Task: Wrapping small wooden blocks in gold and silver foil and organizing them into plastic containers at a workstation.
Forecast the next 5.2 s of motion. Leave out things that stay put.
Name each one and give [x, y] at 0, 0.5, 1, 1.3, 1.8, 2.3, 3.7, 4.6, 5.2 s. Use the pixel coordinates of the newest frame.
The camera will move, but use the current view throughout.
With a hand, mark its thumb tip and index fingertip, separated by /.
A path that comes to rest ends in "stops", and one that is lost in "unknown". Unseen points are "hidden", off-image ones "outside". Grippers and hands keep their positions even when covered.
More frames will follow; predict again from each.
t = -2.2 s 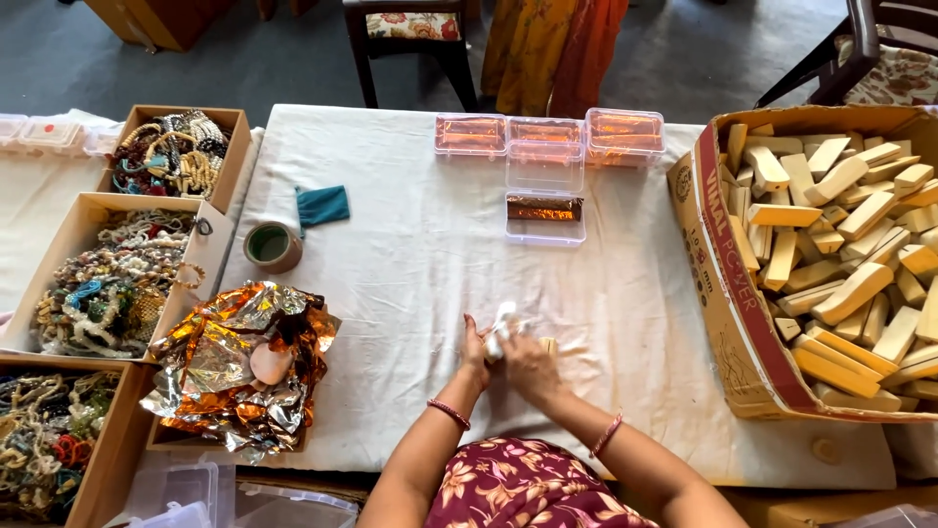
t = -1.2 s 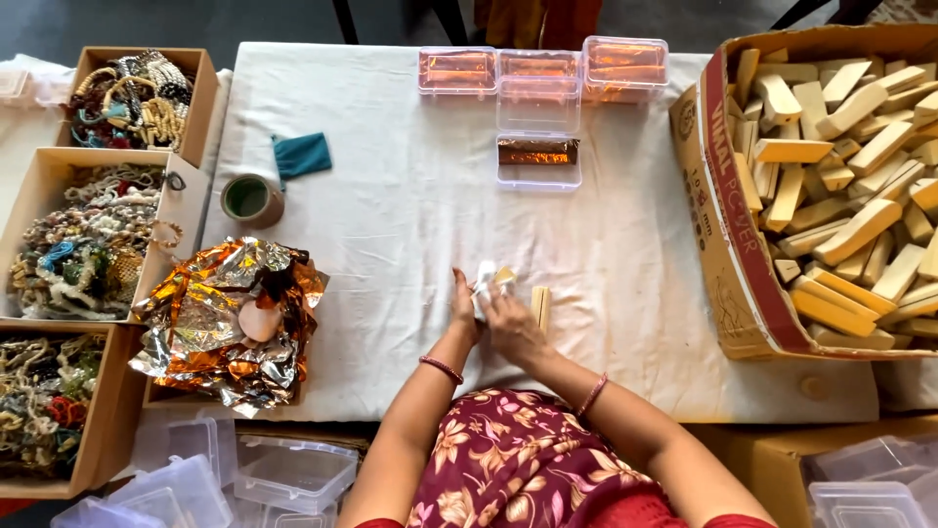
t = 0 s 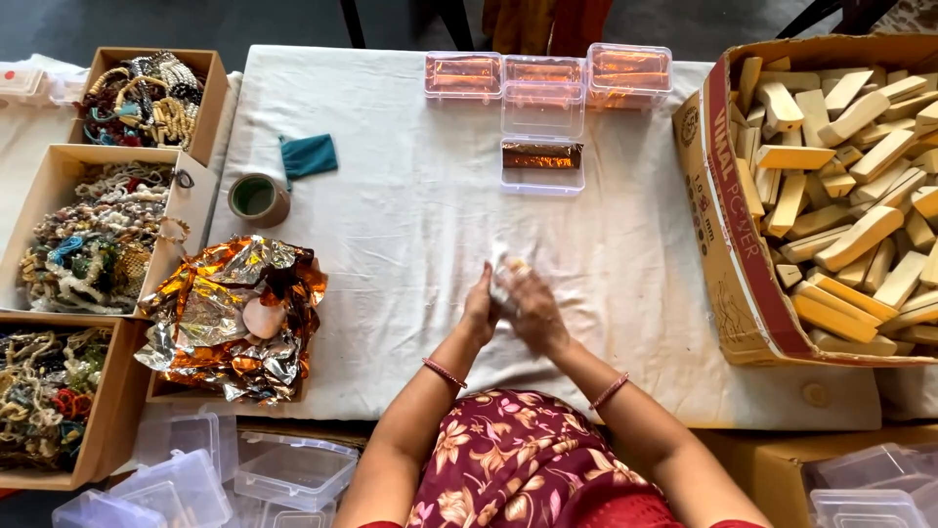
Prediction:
white wiping cloth: [503, 273] [522, 257] [535, 276] [540, 280] [523, 297] [519, 257] [539, 283] [521, 286] [499, 312]
small pale wooden block: [510, 273] [504, 299] [522, 290] [512, 293] [492, 278] hidden [507, 295] [510, 317] [514, 297]
left hand: [488, 264]/[508, 274] [505, 279]/[516, 275] [524, 298]/[528, 284] [521, 300]/[511, 282] [489, 269]/[476, 257] [506, 275]/[521, 270] [506, 280]/[508, 273] [509, 298]/[517, 306] [488, 284]/[513, 295]
right hand: [497, 306]/[498, 284] [511, 289]/[512, 270] [543, 266]/[535, 263] [529, 287]/[526, 274] [525, 304]/[519, 283] [509, 294]/[497, 267] [544, 271]/[547, 263] [510, 286]/[522, 281] [511, 320]/[498, 309]

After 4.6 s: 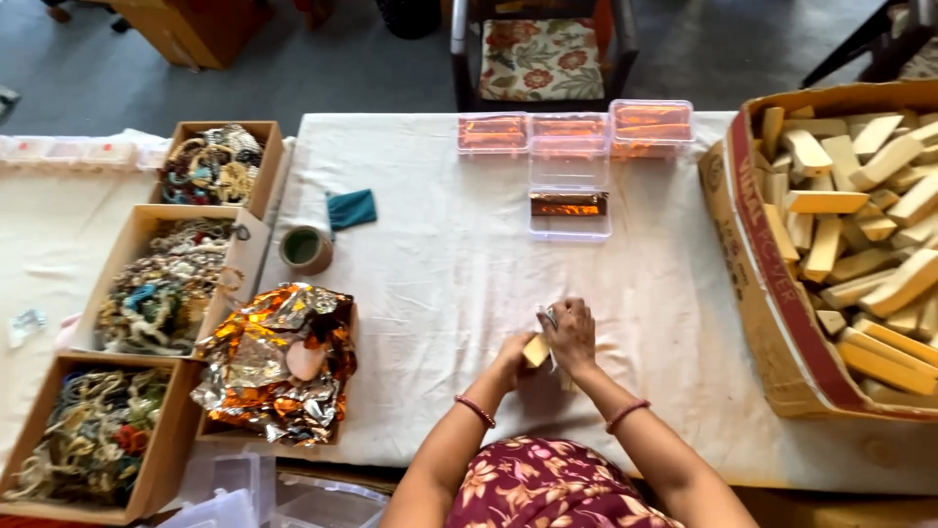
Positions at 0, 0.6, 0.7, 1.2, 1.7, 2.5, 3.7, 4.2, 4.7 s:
white wiping cloth: [547, 318] [525, 343] [541, 330] [525, 333] [582, 336] [595, 320] [520, 331] [545, 314] [530, 326]
small pale wooden block: [536, 351] [540, 329] [533, 346] [534, 327] [505, 300] stops
small pale wooden block: [567, 380] [567, 380] [567, 380] [567, 380] [567, 380] hidden [532, 310] [519, 327] [512, 312]
left hand: [535, 331]/[544, 339] [514, 317]/[539, 327] [516, 318]/[541, 337] [509, 311]/[541, 323] [564, 342]/[556, 339] [580, 385]/[575, 337] [492, 301]/[537, 311] [494, 304]/[534, 317] [512, 304]/[533, 320]
right hand: [536, 318]/[547, 313] [537, 351]/[524, 340] [549, 335]/[538, 325] [544, 344]/[529, 331] [568, 353]/[586, 327] [587, 316]/[596, 305] [522, 351]/[520, 332] [532, 332]/[530, 315] [537, 333]/[534, 318]

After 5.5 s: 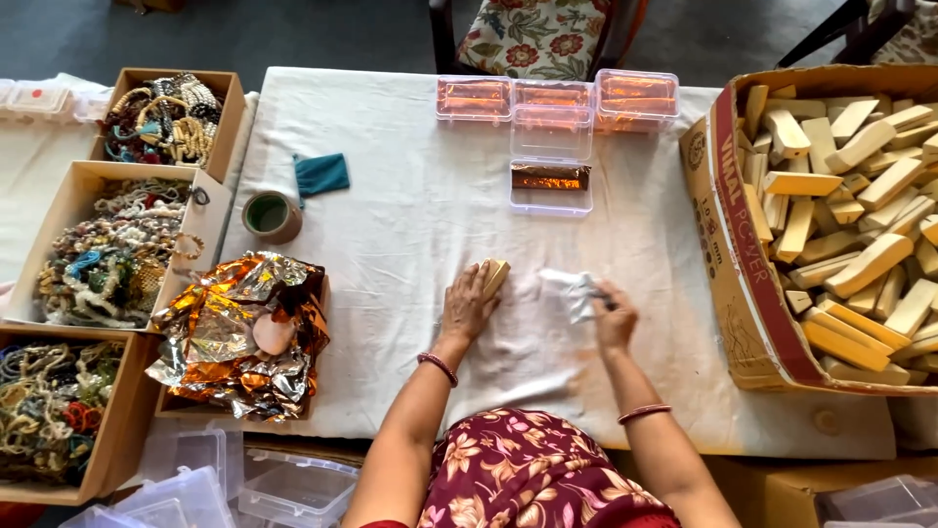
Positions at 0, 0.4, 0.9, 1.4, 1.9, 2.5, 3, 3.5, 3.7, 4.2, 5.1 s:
white wiping cloth: [573, 293] [559, 301] [538, 291] [517, 312] [529, 294] [503, 321] [506, 327] [511, 328] [514, 330] [529, 320] [524, 318]
small pale wooden block: [495, 277] [502, 294] [510, 313] [510, 288] [523, 338] [525, 297] [513, 312] [502, 327] [518, 311] [517, 325] [497, 294]
small pale wooden block: [485, 274] [497, 294] [510, 316] [510, 288] [526, 341] [525, 296] [513, 311] [502, 326] [518, 310] [516, 323] [501, 294]
left hand: [499, 304]/[487, 263] [536, 328]/[545, 301] [512, 332]/[505, 284] [501, 283]/[503, 271] [513, 298]/[535, 305] [505, 302]/[520, 296] [503, 311]/[517, 313] [495, 309]/[514, 311] [494, 308]/[514, 314] [510, 311]/[522, 322] [503, 286]/[474, 267]
right hand: [595, 297]/[599, 281] [554, 311]/[549, 296] [538, 318]/[532, 295] [521, 339]/[514, 316] [529, 297]/[526, 278] [508, 329]/[501, 309] [521, 319]/[516, 297] [511, 335]/[502, 316] [506, 346]/[497, 326] [529, 327]/[523, 308] [518, 310]/[518, 300]

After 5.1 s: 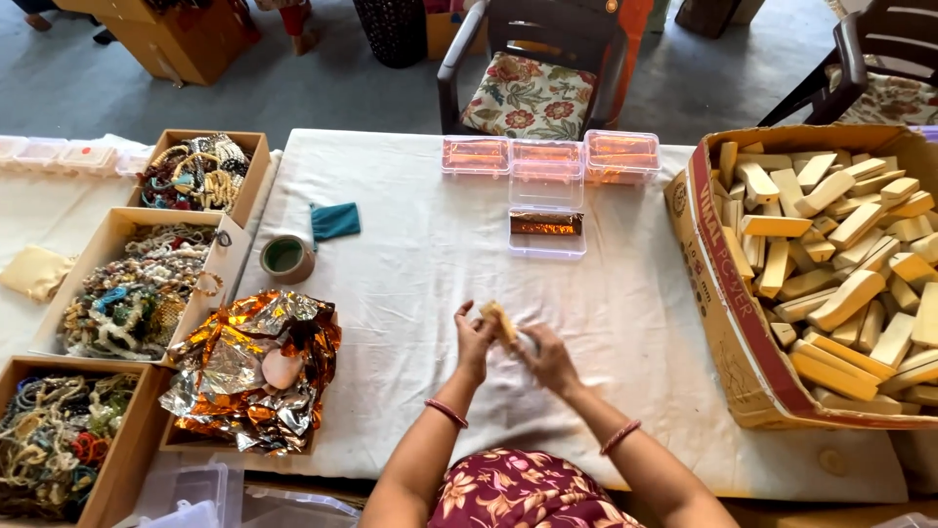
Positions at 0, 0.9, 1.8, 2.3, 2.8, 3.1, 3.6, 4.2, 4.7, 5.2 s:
white wiping cloth: [525, 349] [532, 307] [517, 329] [549, 302] [556, 347] [532, 308] [540, 313] [541, 313] [554, 345] [527, 358]
small pale wooden block: [498, 324] [523, 319] [527, 339] [530, 350] [494, 354] [494, 354] [494, 354] [494, 354] [494, 354] [499, 344]
small pale wooden block: [503, 327] [523, 319] [530, 342] [533, 356] [546, 336] [542, 339] [534, 343] [532, 364] [493, 309] [514, 334]
left hand: [504, 317]/[476, 300] [525, 322]/[535, 319] [512, 321]/[531, 316] [530, 324]/[543, 318] [542, 343]/[532, 327] [519, 324]/[543, 321] [527, 333]/[539, 324] [525, 333]/[541, 338] [491, 310]/[480, 294] [520, 347]/[507, 315]
right hand: [519, 341]/[519, 332] [541, 314]/[547, 296] [520, 333]/[519, 309] [552, 304]/[555, 286] [541, 347]/[555, 327] [529, 322]/[528, 301] [542, 313]/[549, 294] [545, 311]/[544, 304] [554, 330]/[554, 315] [524, 342]/[521, 332]

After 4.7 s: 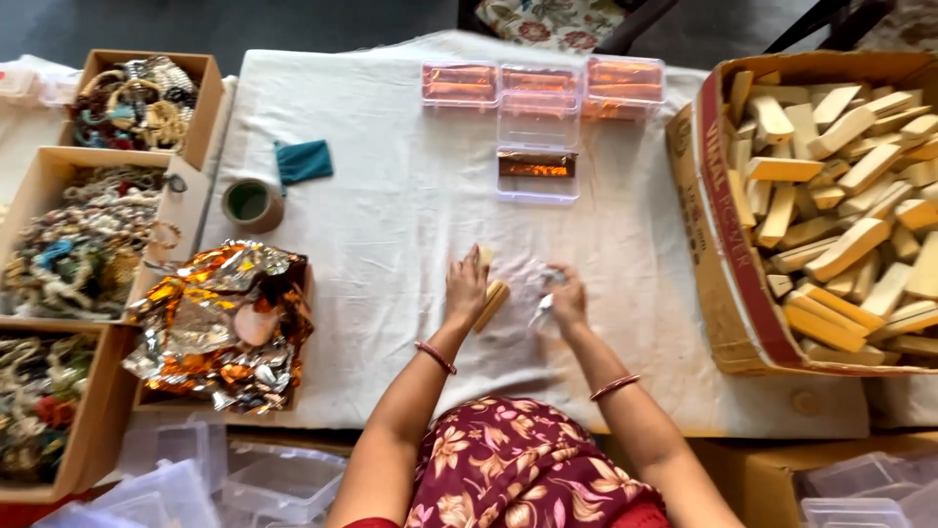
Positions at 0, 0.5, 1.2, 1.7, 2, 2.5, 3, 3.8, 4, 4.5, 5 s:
white wiping cloth: [545, 296] [519, 309] [519, 295] [506, 288] [495, 269] [522, 281] [552, 283] [506, 322] [541, 305] [514, 304] [544, 300]
small pale wooden block: [491, 307] [494, 298] [498, 287] [486, 288] [512, 261] [523, 290] [533, 316] [494, 274] [513, 290] [512, 297] [510, 303]
small pale wooden block: [484, 260] [506, 289] [483, 287] [487, 299] [514, 264] [525, 293] [534, 319] [496, 276] [515, 292] [514, 299] [512, 306]
left hand: [482, 261]/[470, 244] [512, 299]/[499, 266] [507, 285]/[503, 279] [478, 276]/[504, 271] [492, 272]/[519, 264] [513, 281]/[530, 275] [528, 290]/[531, 292] [490, 271]/[492, 261] [514, 286]/[509, 271] [500, 313]/[494, 290] [512, 322]/[501, 276]
right hand: [547, 282]/[546, 265] [515, 294]/[512, 283] [511, 303]/[519, 288] [499, 300]/[504, 288] [488, 305]/[493, 272] [513, 274]/[521, 265] [543, 260]/[556, 267] [506, 308]/[510, 278] [544, 313]/[533, 286] [527, 303]/[519, 279] [523, 315]/[529, 291]

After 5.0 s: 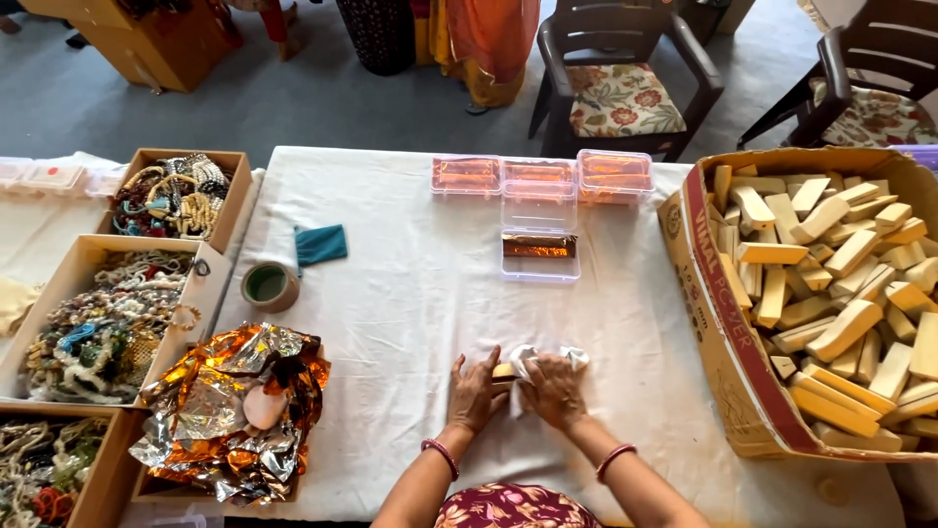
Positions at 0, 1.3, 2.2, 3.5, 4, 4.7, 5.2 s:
white wiping cloth: [539, 367] [497, 349] [516, 331] [524, 340] [543, 353] [510, 351] [506, 343]
small pale wooden block: [504, 373] hidden [491, 363] [475, 362] [475, 362] [475, 362] hidden
small pale wooden block: [504, 378] [536, 402] [536, 402] [514, 352] [535, 374] hidden hidden
left hand: [508, 390]/[495, 344] [497, 359]/[508, 362] [464, 339]/[497, 350] [507, 335]/[521, 329] [543, 374]/[536, 359] [477, 320]/[507, 323] [512, 345]/[509, 321]
right hand: [519, 382]/[524, 358] [495, 370]/[503, 340] [505, 353]/[509, 327] [511, 374]/[519, 342] [542, 339]/[535, 346] [499, 378]/[507, 344] [500, 380]/[502, 346]

